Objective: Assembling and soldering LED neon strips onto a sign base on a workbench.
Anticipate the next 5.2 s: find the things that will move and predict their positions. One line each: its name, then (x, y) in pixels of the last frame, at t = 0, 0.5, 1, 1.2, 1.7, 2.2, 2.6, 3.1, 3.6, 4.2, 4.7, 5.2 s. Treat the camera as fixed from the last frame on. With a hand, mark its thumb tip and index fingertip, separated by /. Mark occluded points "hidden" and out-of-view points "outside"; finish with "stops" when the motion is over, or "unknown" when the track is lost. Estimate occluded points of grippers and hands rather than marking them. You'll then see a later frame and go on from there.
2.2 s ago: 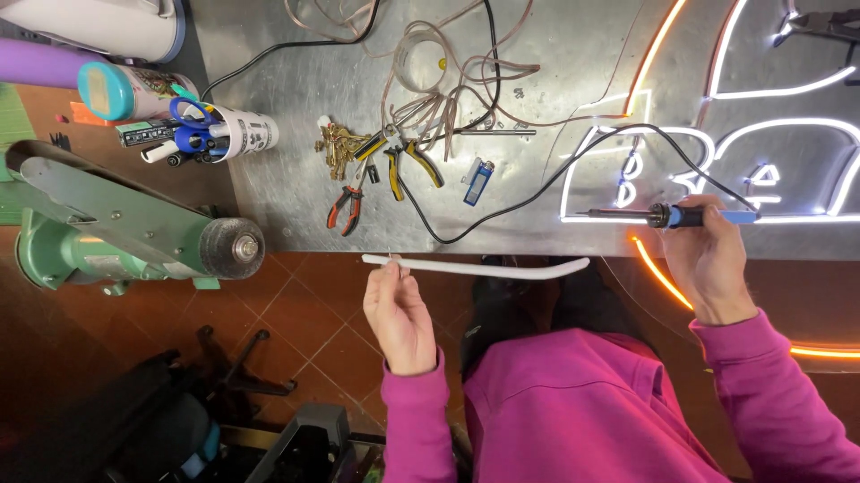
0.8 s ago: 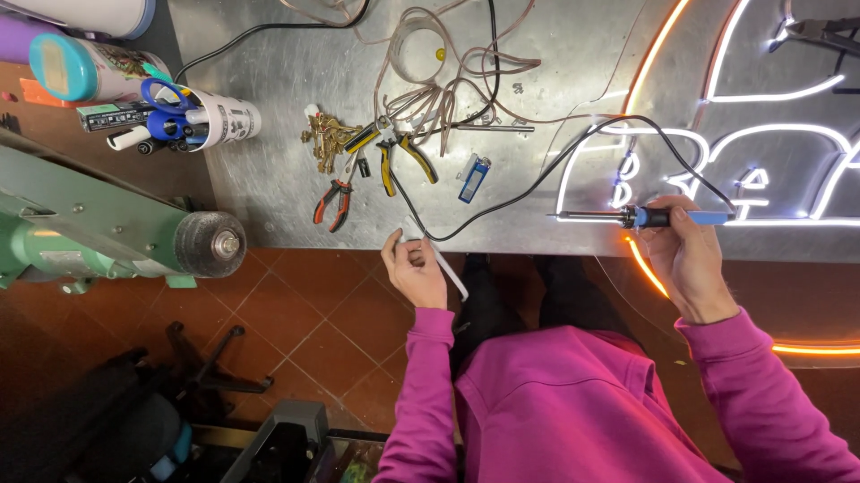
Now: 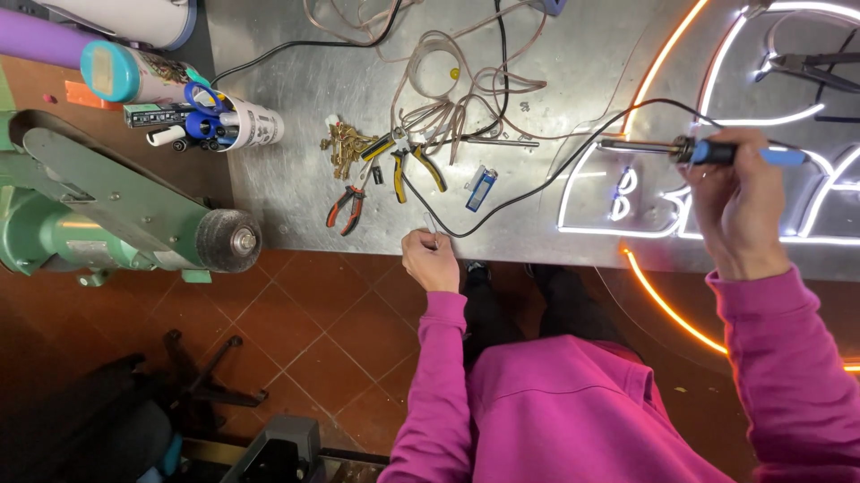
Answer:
blue-handled soldering iron: (693, 150) (669, 142) (674, 141) (666, 138) (653, 143) (617, 188) (617, 198) (614, 215) (596, 246) (505, 224) (505, 219) (511, 214)
short white LED neon strip: (438, 233) (433, 242) (382, 229) (403, 238) (448, 234) (441, 226) (444, 221) (446, 224) (440, 238) stops
left hand: (439, 237)/(435, 240) (427, 231)/(422, 240) (323, 229)/(320, 229) (377, 238)/(371, 230) (386, 249)/(384, 248) (409, 246)/(406, 246) (513, 256)/(514, 245) (511, 260)/(510, 256) (510, 252)/(510, 255) (507, 246)/(507, 248) (507, 250)/(504, 252) (505, 253)/(507, 252)
right hand: (739, 144)/(718, 142) (718, 131)/(697, 129) (720, 130)/(697, 128) (711, 127)/(690, 125) (694, 131)/(673, 129) (651, 178)/(634, 175) (649, 192)/(634, 186) (642, 210)/(629, 204) (618, 237)/(604, 237) (508, 255)/(504, 237) (509, 243)/(503, 228) (513, 243)/(509, 225)

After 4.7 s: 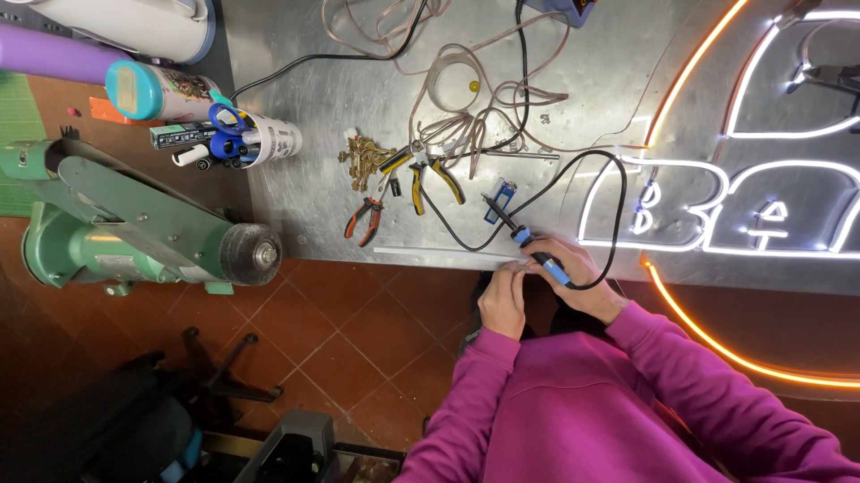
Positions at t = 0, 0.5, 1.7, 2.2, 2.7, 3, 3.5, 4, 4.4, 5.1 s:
blue-handled soldering iron: (524, 237) (530, 233) (605, 255) (598, 256) stops
left hand: (525, 268)/(522, 269) (523, 271)/(525, 270) (534, 271)/(533, 283) stops
right hand: (528, 262)/(522, 247) (532, 262)/(528, 244) (621, 248)/(604, 246) (615, 251)/(599, 248) stops

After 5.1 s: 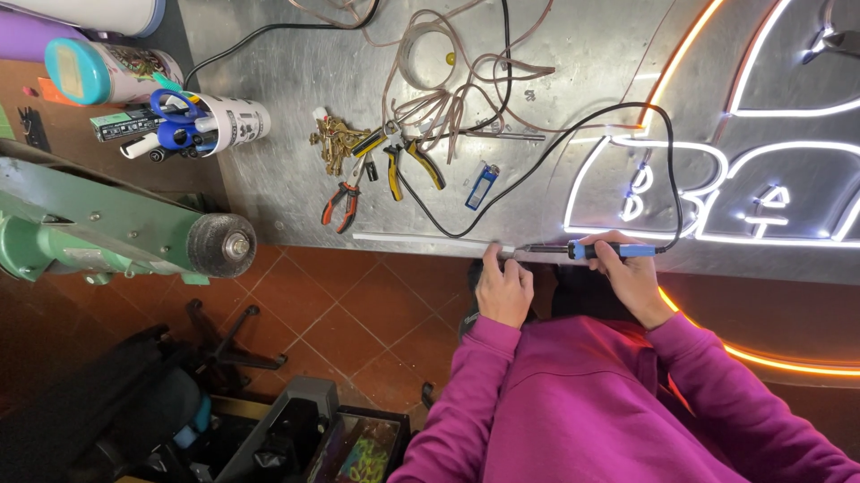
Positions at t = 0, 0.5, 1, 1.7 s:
right hand: (595, 244)/(579, 240) (596, 244)/(580, 241) (600, 246)/(585, 244) (615, 241)/(597, 240)

